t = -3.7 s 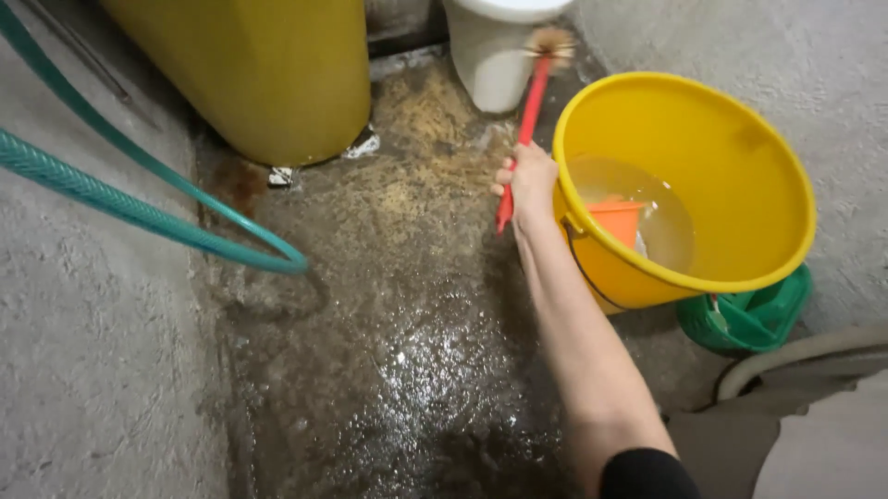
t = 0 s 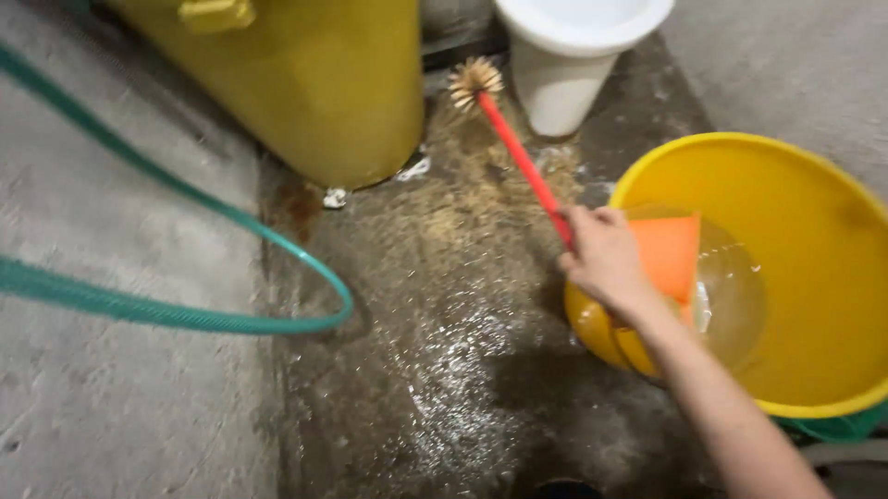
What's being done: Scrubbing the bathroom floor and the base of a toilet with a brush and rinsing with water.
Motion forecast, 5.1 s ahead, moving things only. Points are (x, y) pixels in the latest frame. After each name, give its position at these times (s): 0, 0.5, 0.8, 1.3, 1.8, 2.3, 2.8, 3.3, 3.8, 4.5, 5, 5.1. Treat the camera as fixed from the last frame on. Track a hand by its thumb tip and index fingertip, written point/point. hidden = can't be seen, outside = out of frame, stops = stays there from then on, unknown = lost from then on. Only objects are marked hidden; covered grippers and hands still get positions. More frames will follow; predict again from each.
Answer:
red-handled toilet brush: (524, 164) (517, 150) (521, 159) (503, 189) (509, 191) (492, 242) (490, 234) (465, 221) (508, 187) (521, 188) stops
yellow bucket: (735, 277) (754, 261) (760, 271) (746, 271) (747, 266) (729, 278) (725, 285) (736, 303) (729, 281) (721, 276) (729, 279) (734, 279)
right hand: (571, 259)/(560, 215) (558, 252)/(548, 209) (562, 257)/(553, 220) (550, 266)/(541, 221) (540, 264)/(543, 231) (616, 308)/(652, 303) (602, 325)/(638, 338) (601, 330)/(643, 339) (598, 325)/(643, 334) (603, 326)/(643, 340) stops

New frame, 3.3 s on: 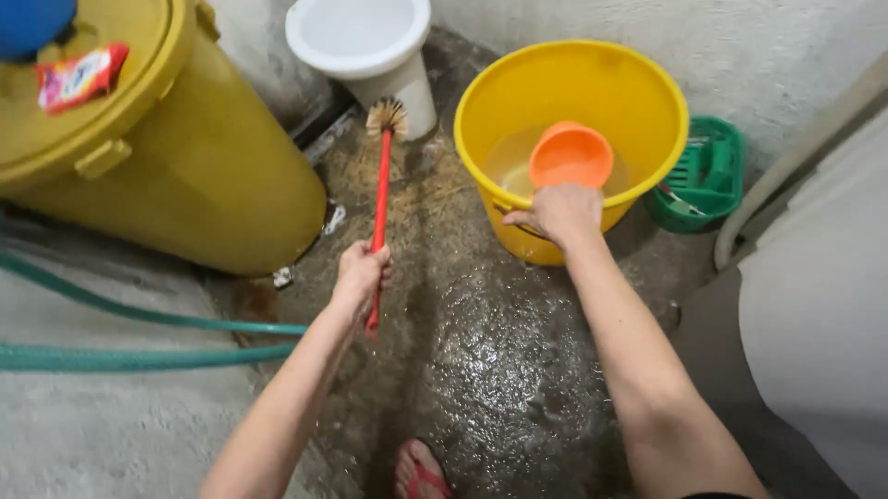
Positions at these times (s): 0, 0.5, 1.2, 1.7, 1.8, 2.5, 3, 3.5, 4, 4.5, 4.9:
red-handled toilet brush: (380, 215) (405, 181) (412, 175) (418, 169) (414, 171) (419, 158) (329, 165) (330, 150) (307, 162) (306, 164) (337, 153)
yellow bucket: (570, 146) (556, 135) (552, 136) (556, 134) (558, 132) (555, 133) (557, 132) (549, 130) (560, 131) (553, 129) (552, 130)
left hand: (388, 248)/(387, 248) (415, 206)/(417, 207) (418, 197)/(427, 200) (424, 186)/(434, 190) (419, 193)/(428, 198) (420, 182)/(424, 186) (315, 192)/(307, 177) (310, 177)/(309, 158) (281, 189)/(286, 177) (280, 197)/(282, 181) (316, 177)/(321, 168)

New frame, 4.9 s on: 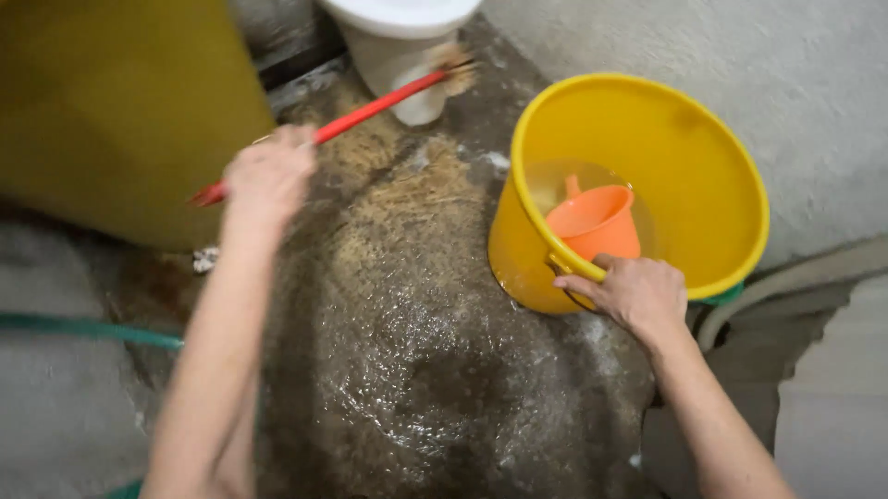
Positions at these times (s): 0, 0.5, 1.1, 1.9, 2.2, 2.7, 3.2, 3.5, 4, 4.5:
red-handled toilet brush: (333, 129) (327, 146) (358, 179) (376, 141) (356, 192) (352, 173) (327, 154) (366, 129) (353, 131) (335, 135)
left hand: (297, 154)/(305, 142) (297, 192)/(283, 165) (334, 214)/(324, 187) (342, 183)/(340, 155) (332, 221)/(330, 200) (318, 204)/(318, 184) (298, 190)/(297, 169) (329, 170)/(330, 144) (318, 162)/(319, 139) (304, 169)/(297, 143)

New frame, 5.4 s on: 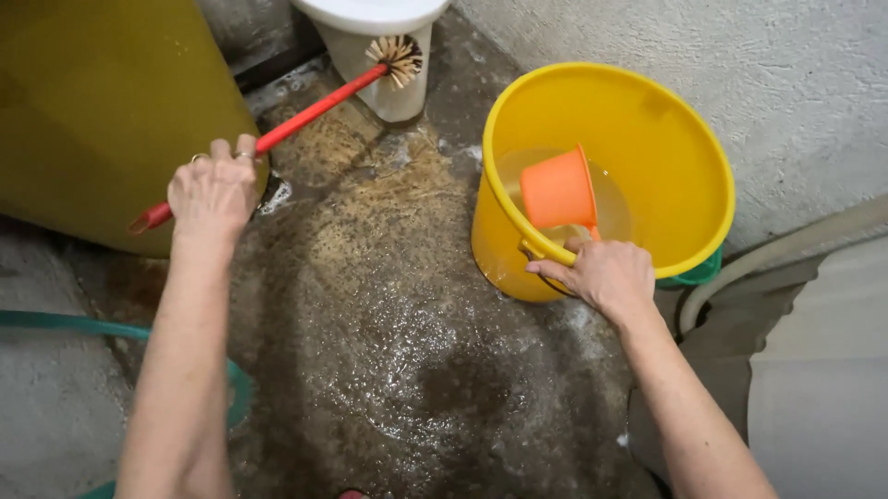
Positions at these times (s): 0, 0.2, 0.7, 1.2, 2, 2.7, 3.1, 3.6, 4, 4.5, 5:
red-handled toilet brush: (279, 134) (311, 126) (296, 129) (330, 208) (370, 253) (363, 255) (356, 252) (330, 234) (340, 219) (329, 195) (297, 130)
orange water dipper: (559, 190) (559, 190) (559, 190) (559, 190) (572, 200) (591, 159) (545, 200) (568, 136) (507, 118) (557, 204) (557, 204)
left hand: (252, 168)/(244, 148) (279, 160)/(277, 138) (268, 159)/(261, 141) (304, 232)/(301, 226) (368, 275)/(369, 277) (361, 280)/(364, 278) (345, 277)/(352, 280) (318, 252)/(331, 266) (337, 236)/(346, 240) (317, 226)/(319, 226) (271, 152)/(267, 135)
right hand: (531, 265)/(567, 264) (532, 266)/(569, 265) (529, 269)/(569, 266) (530, 270)/(563, 254) (562, 201)/(571, 177) (575, 174)/(576, 186) (551, 215)/(548, 218) (594, 183)/(578, 172) (507, 155)/(508, 166) (573, 231)/(585, 239) (563, 226)/(575, 238)

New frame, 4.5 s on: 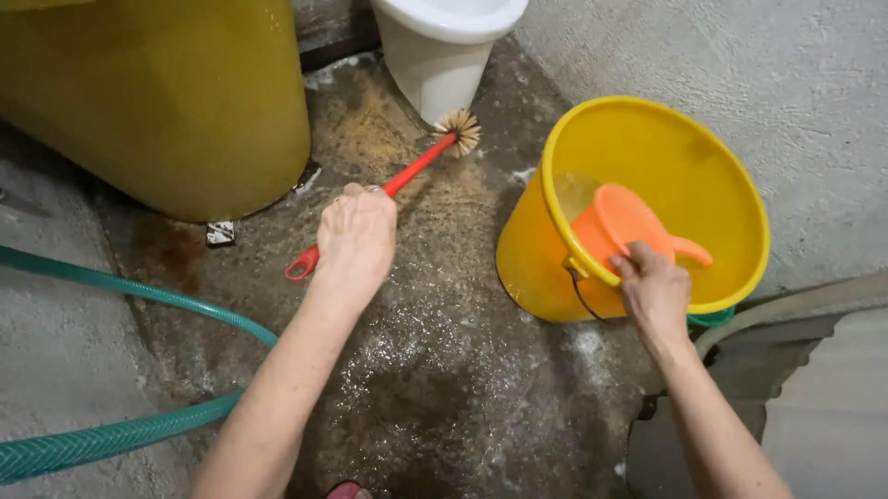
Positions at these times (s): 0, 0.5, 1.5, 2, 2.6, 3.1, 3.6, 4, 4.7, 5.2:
red-handled toilet brush: (390, 190) (370, 124) (346, 122) (352, 126) (345, 127) (349, 123) (377, 113) (321, 126) (351, 130) (390, 131)
left hand: (374, 218)/(374, 218) (343, 140)/(341, 124) (311, 146)/(313, 128) (332, 142)/(326, 129) (326, 145)/(317, 130) (321, 150)/(315, 135) (351, 129)/(348, 115) (301, 137)/(291, 139) (334, 151)/(319, 139) (367, 155)/(354, 143)

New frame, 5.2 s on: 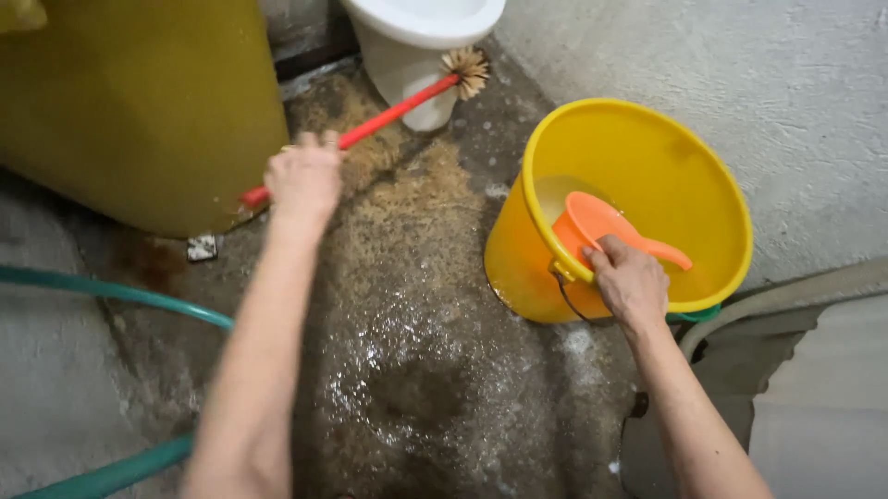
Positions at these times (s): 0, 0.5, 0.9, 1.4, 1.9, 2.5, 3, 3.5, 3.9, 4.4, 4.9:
red-handled toilet brush: (364, 130) (320, 152) (378, 192) (389, 198) (336, 204) (358, 188) (359, 194) (379, 190) (395, 157) (398, 153) (341, 148)
left hand: (340, 156)/(326, 143) (315, 208)/(317, 213) (375, 232)/(375, 231) (358, 238)/(361, 208) (313, 235)/(314, 214) (332, 220)/(339, 194) (334, 221)/(340, 196) (355, 218)/(361, 194) (362, 193)/(371, 162) (363, 193)/(373, 162) (294, 199)/(315, 157)

